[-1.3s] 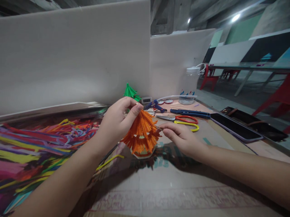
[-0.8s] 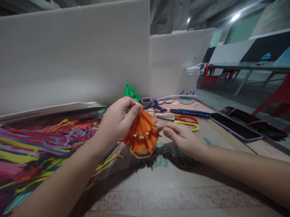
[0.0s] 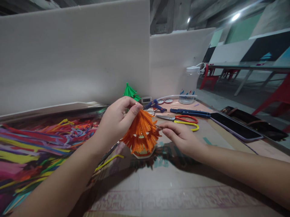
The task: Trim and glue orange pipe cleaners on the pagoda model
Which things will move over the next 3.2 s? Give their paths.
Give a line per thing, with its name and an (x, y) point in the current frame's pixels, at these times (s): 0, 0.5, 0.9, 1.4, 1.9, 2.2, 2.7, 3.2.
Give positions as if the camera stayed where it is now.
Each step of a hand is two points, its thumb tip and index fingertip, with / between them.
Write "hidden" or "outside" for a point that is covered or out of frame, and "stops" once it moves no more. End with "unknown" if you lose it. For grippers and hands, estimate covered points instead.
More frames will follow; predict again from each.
orange pipe-cleaner pagoda model: (141, 133) (141, 133) (140, 133) (139, 132) (149, 135) (148, 136) (144, 127) (145, 126)
small black thread snips: (160, 128) (160, 128) (162, 126) (161, 131) (168, 132) (172, 131) (167, 112) (165, 120)
left hand: (140, 105)/(139, 110) (140, 105)/(139, 110) (137, 106)/(140, 108) (134, 99)/(132, 105) (150, 115)/(148, 121) (154, 118)/(150, 122) (130, 110)/(130, 101) (151, 143)/(149, 133)
right hand: (161, 129)/(156, 131) (162, 129)/(156, 132) (164, 128)/(157, 128) (161, 133)/(158, 127) (158, 138)/(164, 144) (158, 137)/(165, 143) (168, 113)/(163, 121) (168, 120)/(164, 130)

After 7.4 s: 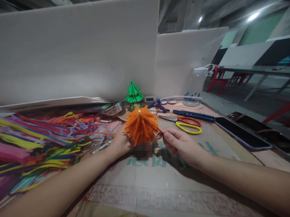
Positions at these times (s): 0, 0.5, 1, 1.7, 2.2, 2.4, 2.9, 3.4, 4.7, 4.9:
orange pipe-cleaner pagoda model: hidden (142, 125) (142, 119) (142, 119) (142, 119) (142, 119) (142, 119) (142, 119) (140, 128) (141, 126)
small black thread snips: (162, 133) (163, 131) (163, 128) (159, 131) (159, 133) (158, 134) (158, 134) (160, 132) (162, 131) (165, 121)
small brown cardboard piece: (124, 116) (124, 116) (124, 116) (108, 87) (119, 106) (119, 109) (113, 108) stops
right hand: (163, 132)/(158, 139) (164, 129)/(159, 136) (164, 129)/(161, 133) (160, 133)/(157, 138) (159, 135)/(157, 140) (159, 136)/(157, 141) (159, 137)/(156, 142) (163, 132)/(157, 139) (165, 131)/(159, 137) (167, 122)/(167, 131)

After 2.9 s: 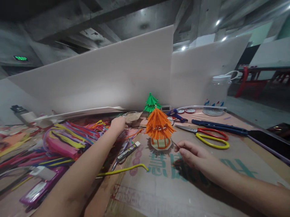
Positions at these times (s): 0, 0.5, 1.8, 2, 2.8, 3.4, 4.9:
orange pipe-cleaner pagoda model: (159, 130) (159, 130) (158, 137) (159, 136) (163, 132) stops
small black thread snips: (176, 145) (179, 143) (181, 143) (183, 132) (182, 142) stops
left hand: (128, 124)/(126, 120) (151, 140)/(144, 119) (156, 148)/(157, 145) unknown
right hand: (178, 148)/(175, 154) (181, 143)/(176, 151) (184, 143)/(177, 148) (186, 134)/(186, 143) (184, 140)/(180, 149) stops

